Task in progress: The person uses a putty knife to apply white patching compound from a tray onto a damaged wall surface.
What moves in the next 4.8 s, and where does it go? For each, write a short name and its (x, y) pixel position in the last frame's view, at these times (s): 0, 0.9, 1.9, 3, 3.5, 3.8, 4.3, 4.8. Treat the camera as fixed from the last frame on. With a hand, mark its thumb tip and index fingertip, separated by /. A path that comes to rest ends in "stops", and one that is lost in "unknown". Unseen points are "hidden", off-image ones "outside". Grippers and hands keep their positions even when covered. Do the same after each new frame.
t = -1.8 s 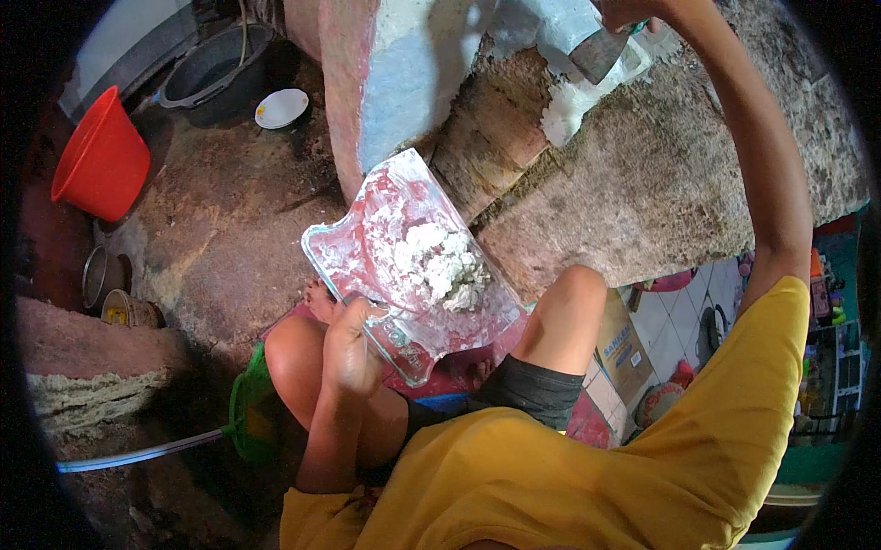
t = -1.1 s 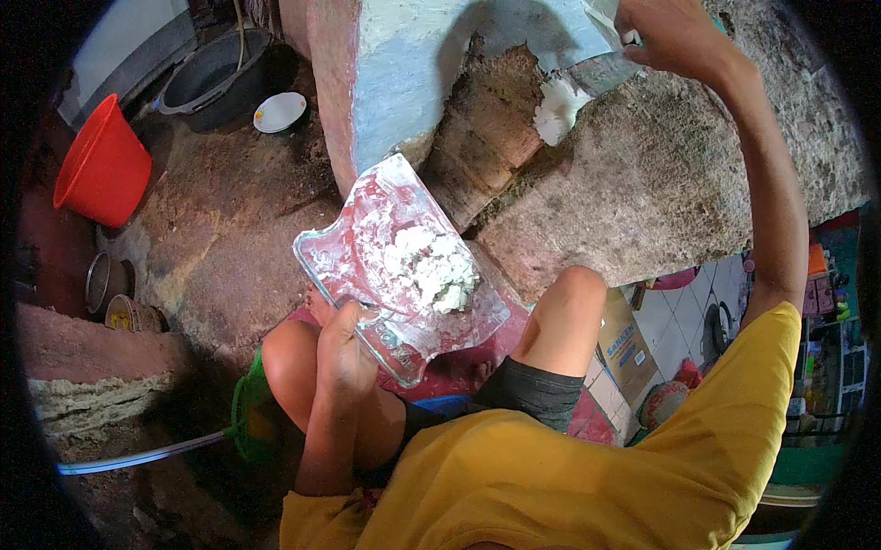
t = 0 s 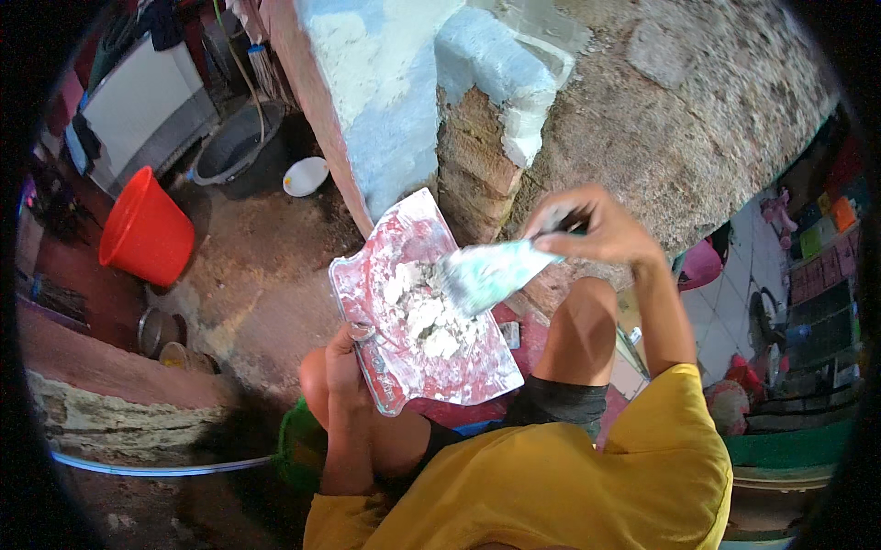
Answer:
pink plastic tray with patching compound: (420, 305) (360, 257) (412, 260) (385, 281) (387, 277) (381, 276) (402, 295) (406, 294)
putty knife with teal handle: (520, 258) (516, 283) (522, 302) (503, 280) (524, 290) (505, 320) (486, 312) (492, 313)
left hand: (364, 329)/(381, 300) (307, 284)/(318, 253) (364, 270)/(380, 259) (339, 302)/(351, 282) (341, 300)/(354, 293) (349, 299)/(358, 284) (365, 308)/(375, 293) (363, 303)/(376, 293)
right hand: (540, 250)/(532, 240) (518, 299)/(510, 278) (528, 325)/(528, 325) (509, 306)/(515, 270) (546, 317)/(536, 290) (534, 345)/(517, 315) (508, 339)/(494, 308) (512, 336)/(502, 302)

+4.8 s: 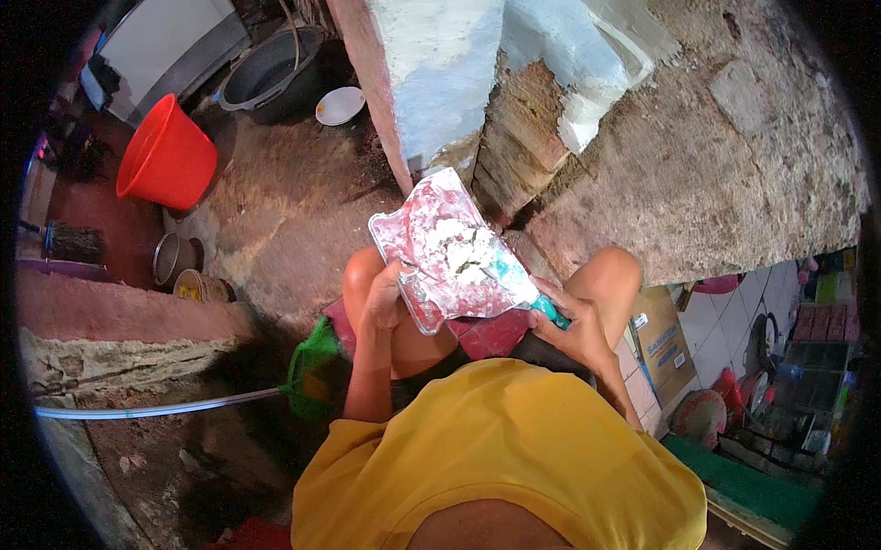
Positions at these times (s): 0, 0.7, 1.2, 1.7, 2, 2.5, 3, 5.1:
pink plastic tray with patching compound: (446, 254) (448, 252) (442, 247) (439, 246) stops
putty knife with teal handle: (526, 290) (525, 276) (523, 265) (515, 267) (511, 271) (519, 256) (555, 145) outside
left hand: (403, 258)/(415, 248) (395, 267)/(402, 258) (397, 256)/(408, 243) (395, 260)/(400, 248) (390, 258)/(396, 248) (389, 257)/(397, 248) (390, 262)/(398, 253) (389, 268)/(393, 262)
right hand: (539, 316)/(537, 283) (530, 310)/(530, 276) (536, 302)/(543, 265) (529, 304)/(532, 269) (527, 304)/(530, 271) (536, 298)/(534, 269) (576, 195)/(560, 153) outside

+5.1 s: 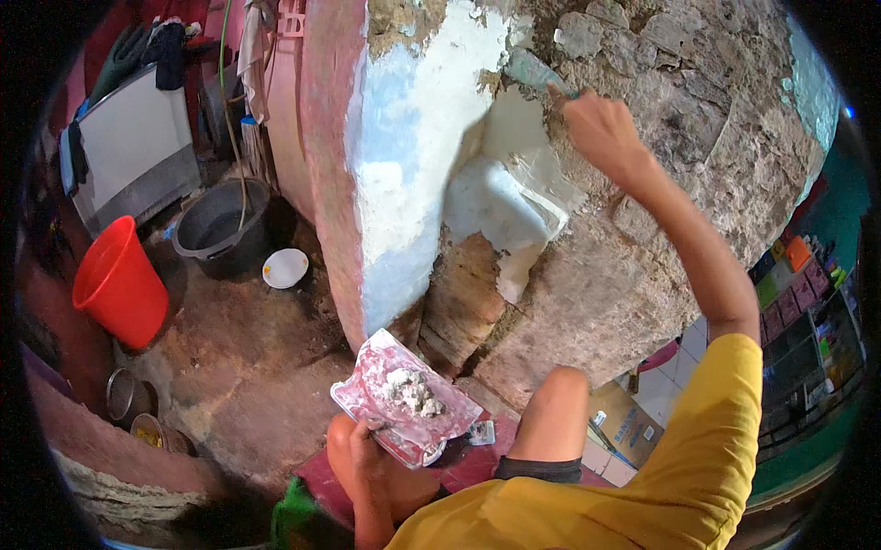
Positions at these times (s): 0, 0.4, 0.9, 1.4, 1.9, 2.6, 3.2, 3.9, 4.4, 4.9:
pink plastic tray with patching compound: (403, 399) (407, 397) (404, 396) (407, 401) (404, 405) (403, 408) (420, 388) (427, 414) (394, 395) (419, 413)
putty knife with teal handle: (545, 78) (543, 69) (546, 81) (546, 92) (549, 97) (546, 108) (537, 322) (506, 399) (538, 383) (523, 420)
left hand: (368, 423)/(369, 417) (377, 417)/(384, 415) (369, 422)/(374, 422) (374, 419)/(383, 422) (374, 425)/(386, 429) (375, 428)/(387, 430) (380, 409)/(395, 396) (381, 434)/(386, 403) (362, 432)/(369, 406) (394, 443)/(375, 407)
right hand: (581, 115)/(566, 96) (579, 85)/(575, 82) (578, 114)/(573, 109) (576, 131)/(577, 131) (583, 142)/(568, 121) (573, 147)/(556, 125) (571, 340)/(543, 326) (537, 404)/(520, 394) (556, 396)/(542, 394) (542, 418)/(525, 419)

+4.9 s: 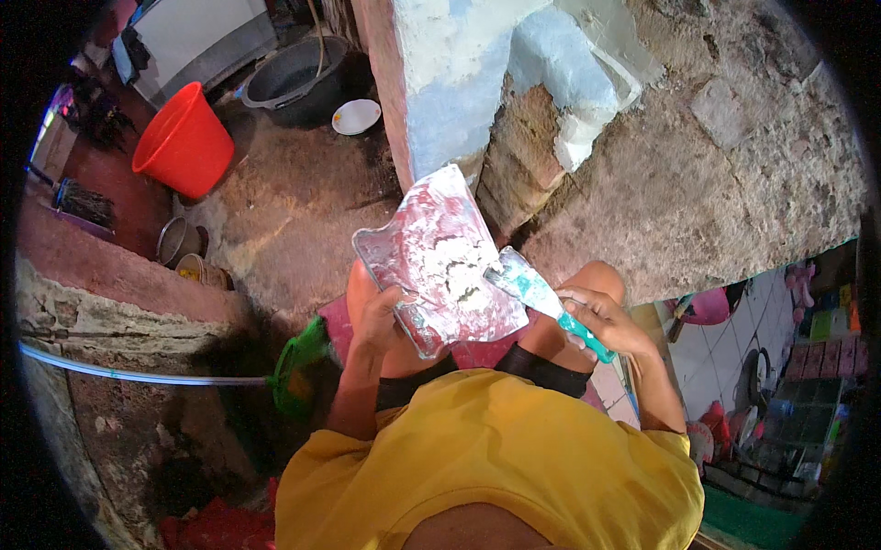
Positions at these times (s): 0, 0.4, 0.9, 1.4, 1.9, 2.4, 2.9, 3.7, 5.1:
pink plastic tray with patching compound: (440, 264) (455, 289) (445, 266) (449, 255) (452, 264) (452, 310) (443, 284) (448, 280) (441, 269)
putty knife with teal handle: (548, 302) (531, 294) (532, 241) (524, 245) (555, 238) (547, 269) (540, 239) (534, 252) (547, 243)
left hand: (405, 290)/(397, 249) (425, 290)/(435, 263) (404, 260)/(417, 252) (404, 257)/(415, 248) (413, 263)/(426, 249) (426, 281)/(436, 279) (413, 260)/(428, 258) (418, 260)/(433, 260) (410, 255)/(426, 252)
right hand: (569, 307)/(552, 303) (547, 290)/(530, 291) (561, 260)/(545, 247) (560, 274)/(539, 250) (581, 245)/(562, 238) (562, 260)/(550, 263) (567, 246)/(555, 240) (568, 260)/(553, 245) (565, 237)/(555, 239)

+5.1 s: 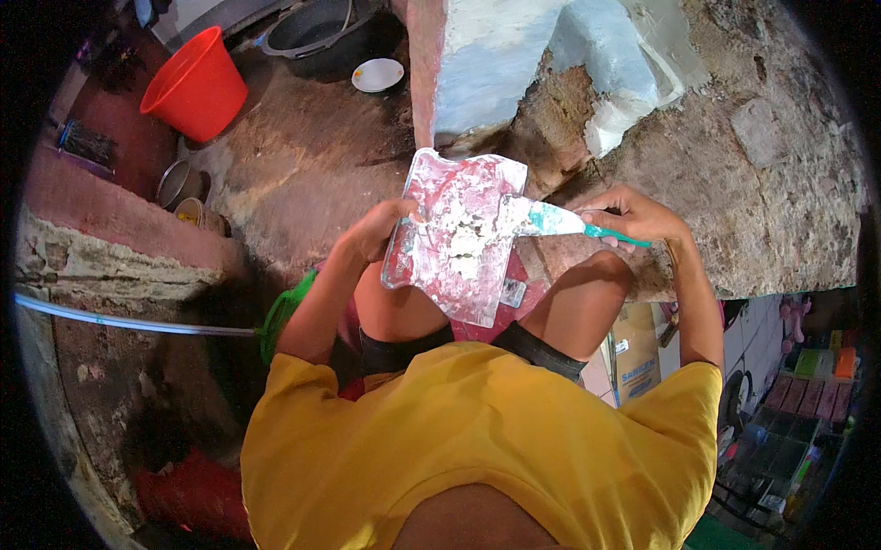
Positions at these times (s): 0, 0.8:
pink plastic tray with patching compound: (453, 234) (452, 215)
putty knife with teal handle: (566, 223) (542, 213)
left hand: (424, 215)/(440, 214) (414, 200)/(431, 196)
right hand: (586, 219)/(574, 221) (567, 233)/(550, 210)

